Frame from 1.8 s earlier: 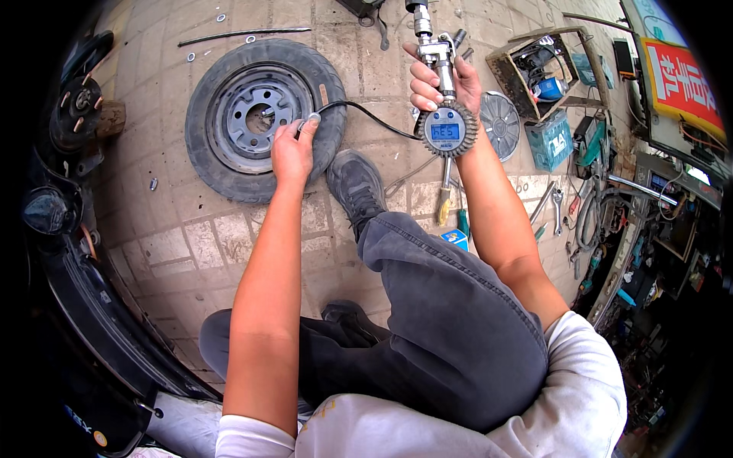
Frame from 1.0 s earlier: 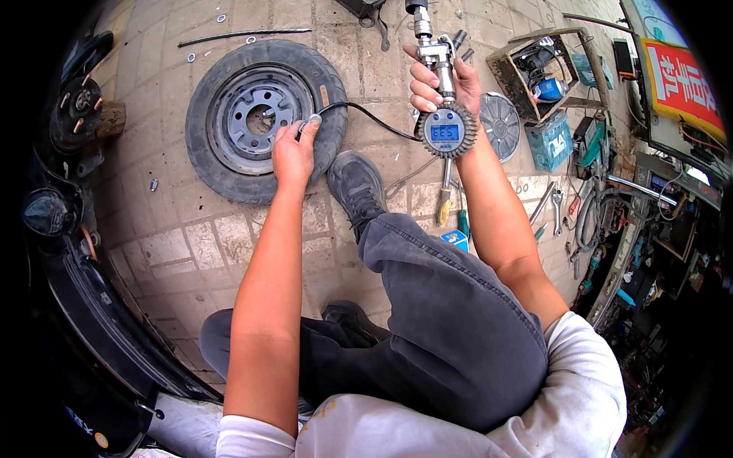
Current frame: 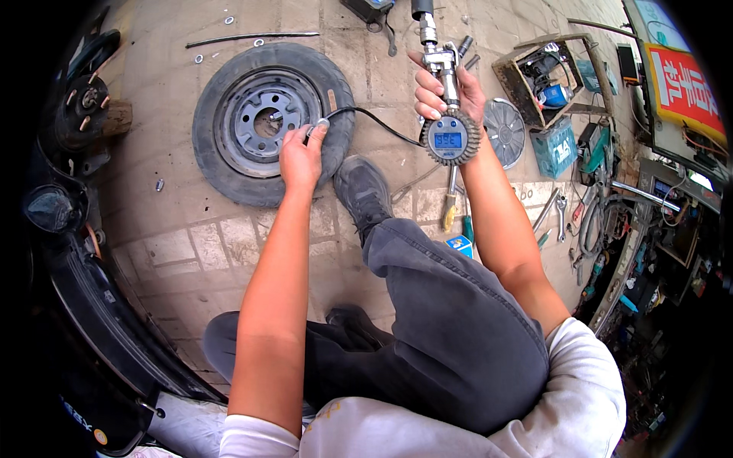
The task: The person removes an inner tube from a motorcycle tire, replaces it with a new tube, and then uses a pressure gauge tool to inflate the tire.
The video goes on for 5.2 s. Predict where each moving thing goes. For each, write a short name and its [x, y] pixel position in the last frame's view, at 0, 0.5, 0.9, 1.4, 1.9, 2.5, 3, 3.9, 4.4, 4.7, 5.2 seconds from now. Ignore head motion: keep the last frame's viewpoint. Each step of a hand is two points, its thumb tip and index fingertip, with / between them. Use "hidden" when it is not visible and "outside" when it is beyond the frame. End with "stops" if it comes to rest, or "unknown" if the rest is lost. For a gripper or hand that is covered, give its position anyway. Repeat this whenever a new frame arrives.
small wheel with black tire: [273, 124] [273, 124] [273, 124] [275, 122] [313, 16] [383, 19] [381, 21] outside [256, 90] [245, 101] [384, 31]
digital pressure gauge inflator with hose: [448, 103] [451, 110] [452, 113] [494, 90] [490, 104] stops
left hand: [327, 128]/[310, 127] [341, 121]/[315, 134] [325, 131]/[318, 116] [221, 194]/[231, 192] [215, 117]/[247, 83] [264, 139]/[276, 131] [269, 138]/[283, 130] [242, 156]/[258, 145] [183, 107]/[181, 97] [215, 114]/[190, 104] [281, 52]/[266, 47]
right hand: [470, 68]/[413, 57] [488, 75]/[423, 66] [475, 74]/[430, 74] [481, 90]/[507, 81] [344, 73]/[373, 1] [452, 41]/[447, 37] [459, 33]/[447, 33] outside [300, 195]/[310, 113] [257, 217]/[261, 115] [303, 104]/[333, 53]

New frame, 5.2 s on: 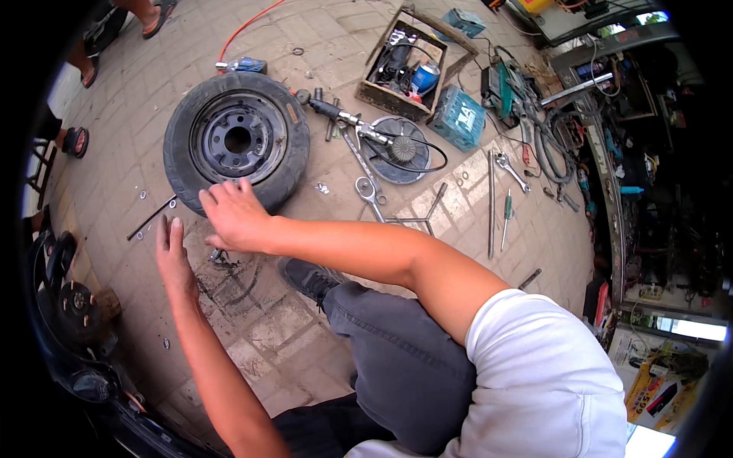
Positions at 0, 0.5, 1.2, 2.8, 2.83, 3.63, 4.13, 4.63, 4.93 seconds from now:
small wheel with black tire: [237, 143] [244, 169] [283, 201] hidden hidden hidden hidden [490, 128] [490, 128]
long dark metal pry bar: hidden hidden hidden hidden hidden [634, 239] [619, 247] [650, 222] [652, 255]
left hand: [170, 223]/[164, 218] [139, 281]/[156, 250] [349, 235]/[334, 221] [626, 206]/[619, 212] [625, 197]/[618, 203] [629, 240]/[625, 242] [648, 271]/[646, 279] [628, 259]/[622, 267] [601, 223]/[597, 232]
right hand: [208, 247]/[202, 200] [241, 253]/[238, 235] [497, 280]/[490, 266] [630, 313]/[622, 317] [632, 308]/[624, 313] [634, 244]/[634, 249] [625, 243]/[624, 244] [652, 223]/[653, 225] [650, 247]/[650, 249]

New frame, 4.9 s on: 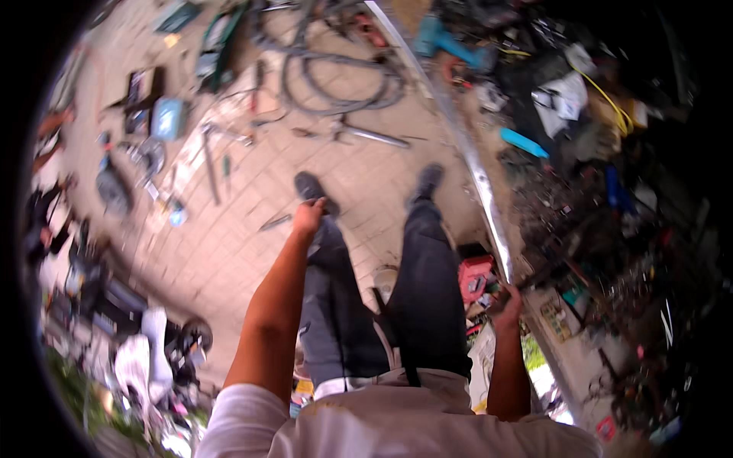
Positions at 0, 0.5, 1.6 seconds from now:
hammer with shiny metal handle: [371, 134] [371, 134] [308, 196]
long dark metal pry bar: [502, 295] [483, 239] [494, 265]
left hand: [322, 200]/[322, 208] [344, 190]/[347, 197] [303, 172]/[308, 177]
right hand: [512, 279]/[510, 284] [470, 259]/[471, 267] [498, 305]/[512, 302]

